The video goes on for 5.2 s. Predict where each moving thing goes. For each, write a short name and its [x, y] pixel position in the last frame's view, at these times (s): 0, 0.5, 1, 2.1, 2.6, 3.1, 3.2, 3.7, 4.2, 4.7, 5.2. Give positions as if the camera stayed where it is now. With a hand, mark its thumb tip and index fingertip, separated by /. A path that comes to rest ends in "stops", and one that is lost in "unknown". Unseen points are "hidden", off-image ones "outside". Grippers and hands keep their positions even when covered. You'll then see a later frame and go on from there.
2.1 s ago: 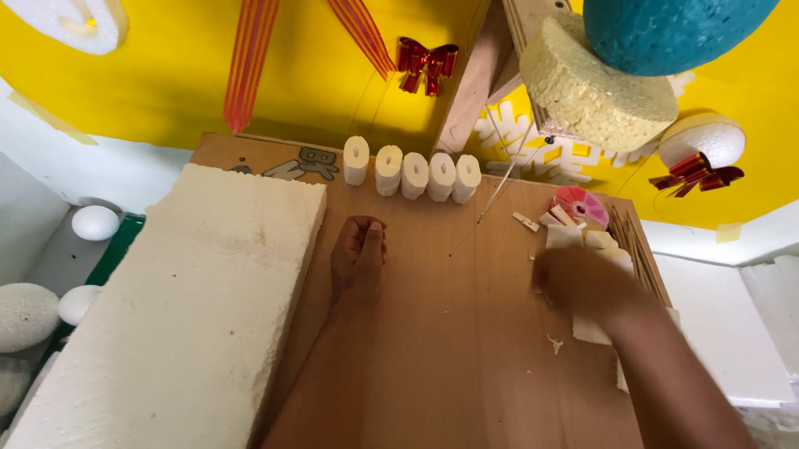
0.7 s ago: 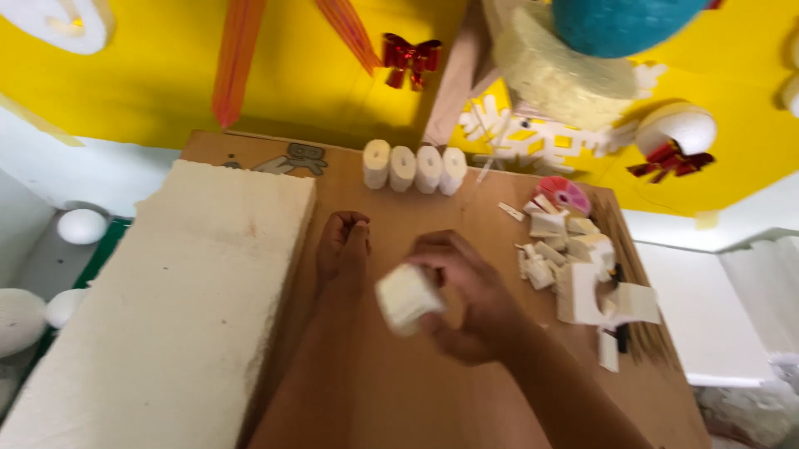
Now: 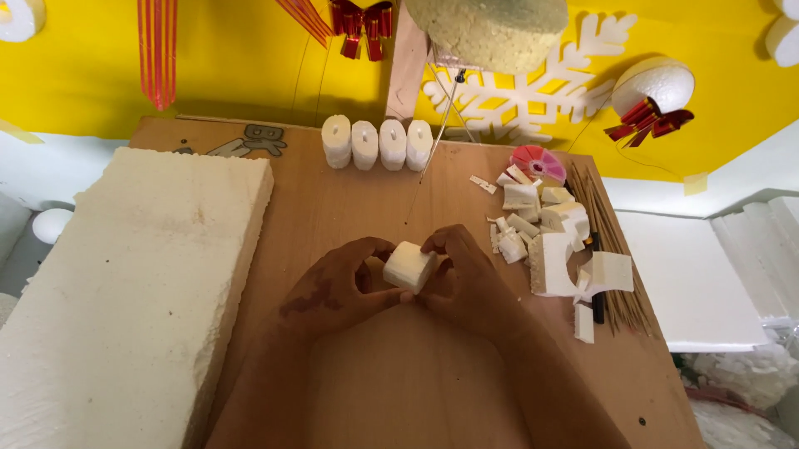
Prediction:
white oval foam piece with a slot: [408, 267] [409, 267] [413, 261] [410, 245] [409, 240] stops
left hand: [405, 292]/[390, 251] [389, 280]/[386, 246] [394, 283]/[396, 240] [389, 265]/[387, 236] [389, 261]/[390, 232] [390, 258]/[389, 230] stops
right hand: [416, 293]/[428, 252] [422, 288]/[423, 245] [415, 285]/[407, 244] [429, 270]/[429, 241] [430, 266]/[429, 239] stops

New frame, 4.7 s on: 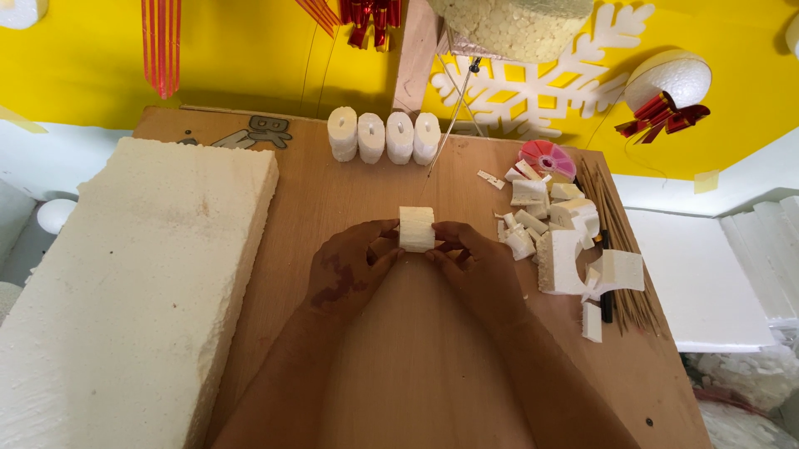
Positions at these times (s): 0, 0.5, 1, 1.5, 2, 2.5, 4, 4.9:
left hand: [392, 249]/[393, 224] [394, 248]/[395, 222] [392, 247]/[395, 226] [393, 243]/[396, 222] [393, 241]/[395, 221] [394, 236]/[397, 218] stops

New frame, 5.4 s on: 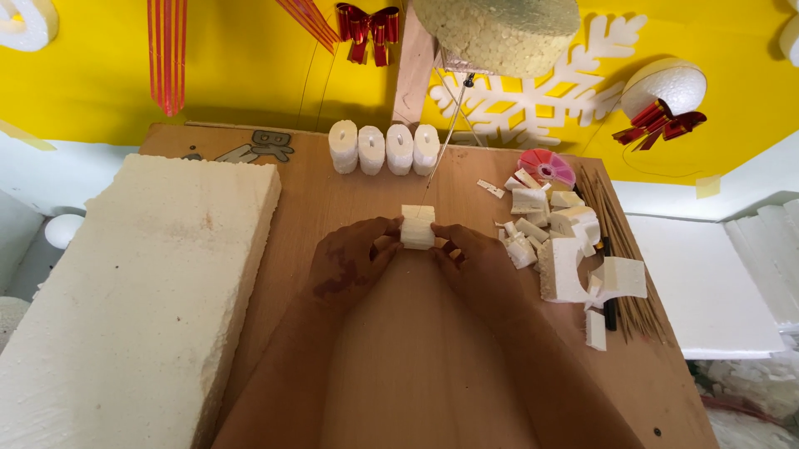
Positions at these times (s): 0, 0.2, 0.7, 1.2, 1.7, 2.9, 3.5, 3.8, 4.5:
left hand: [393, 244]/[396, 234] [392, 243]/[397, 232] [393, 240]/[397, 229] [395, 240]/[397, 226] [393, 236]/[398, 223] [395, 232]/[398, 219] stops
right hand: [442, 253]/[435, 234] [441, 252]/[434, 231] [441, 250]/[435, 229] [443, 248]/[437, 224] [442, 246]/[438, 223] [441, 243]/[438, 221] stops

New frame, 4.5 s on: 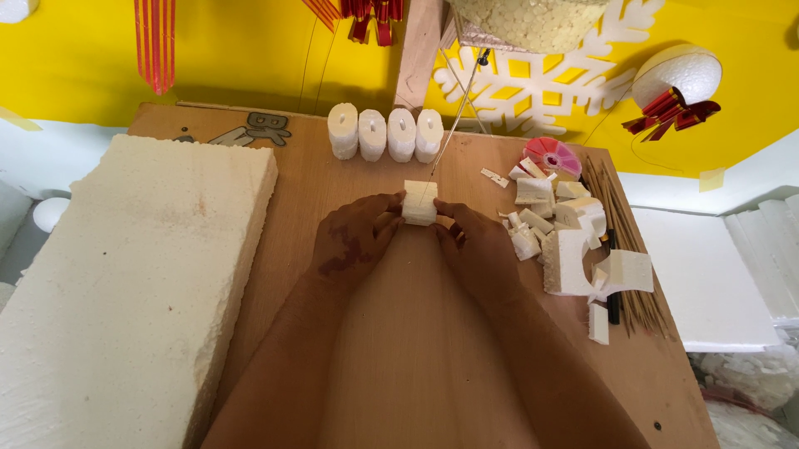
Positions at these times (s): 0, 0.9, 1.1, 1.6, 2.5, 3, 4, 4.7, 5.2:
white oval foam piece with a slot: [419, 202] [419, 200] [420, 200] [419, 198] [421, 195] [420, 194] [420, 193] [409, 190] [385, 187]
white oval foam slice with a slot: hidden hidden hidden hidden hidden hidden hidden [430, 191] [448, 191]
left hand: [395, 216]/[399, 202] [396, 215]/[400, 199] [395, 215]/[399, 197] [395, 211]/[400, 197] [396, 207]/[399, 198] [397, 206]/[401, 196] [396, 206]/[399, 192] [392, 203]/[394, 188] [360, 206]/[357, 180]
right hand: [444, 228]/[442, 204] [443, 224]/[441, 202] [443, 223]/[441, 201] [443, 221]/[441, 201] [442, 217]/[440, 196] [443, 215]/[442, 195] [442, 215]/[441, 193] [443, 213]/[446, 192] [467, 221]/[476, 194]

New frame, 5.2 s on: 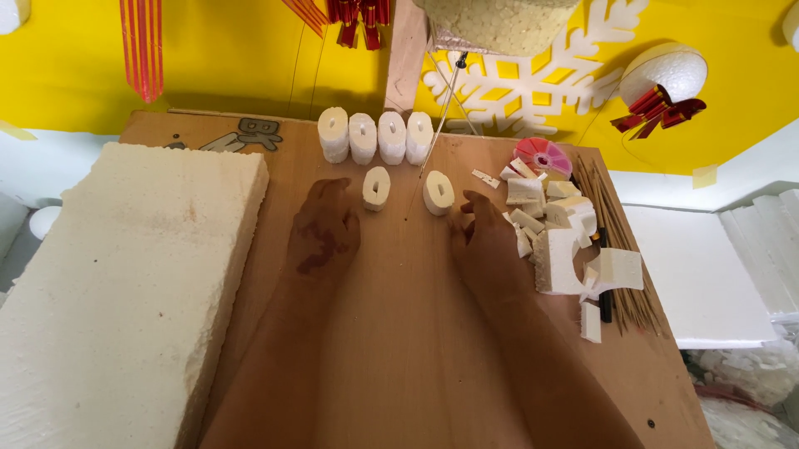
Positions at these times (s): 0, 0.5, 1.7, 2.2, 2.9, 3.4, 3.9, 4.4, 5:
white oval foam piece with a slot: [376, 190] [371, 191] [406, 246] [410, 247] [414, 250] [415, 238] stops
left hand: [350, 209]/[348, 183] [381, 219]/[372, 191] [386, 263]/[388, 231] [388, 272]/[392, 234] [397, 273]/[406, 252] [403, 255]/[406, 244] stops
right hand: [458, 222]/[465, 194] [440, 224]/[441, 201] [421, 263]/[434, 236] [431, 258]/[443, 232] [418, 277]/[418, 226] [421, 267]/[424, 223] [423, 262]/[424, 219] stops

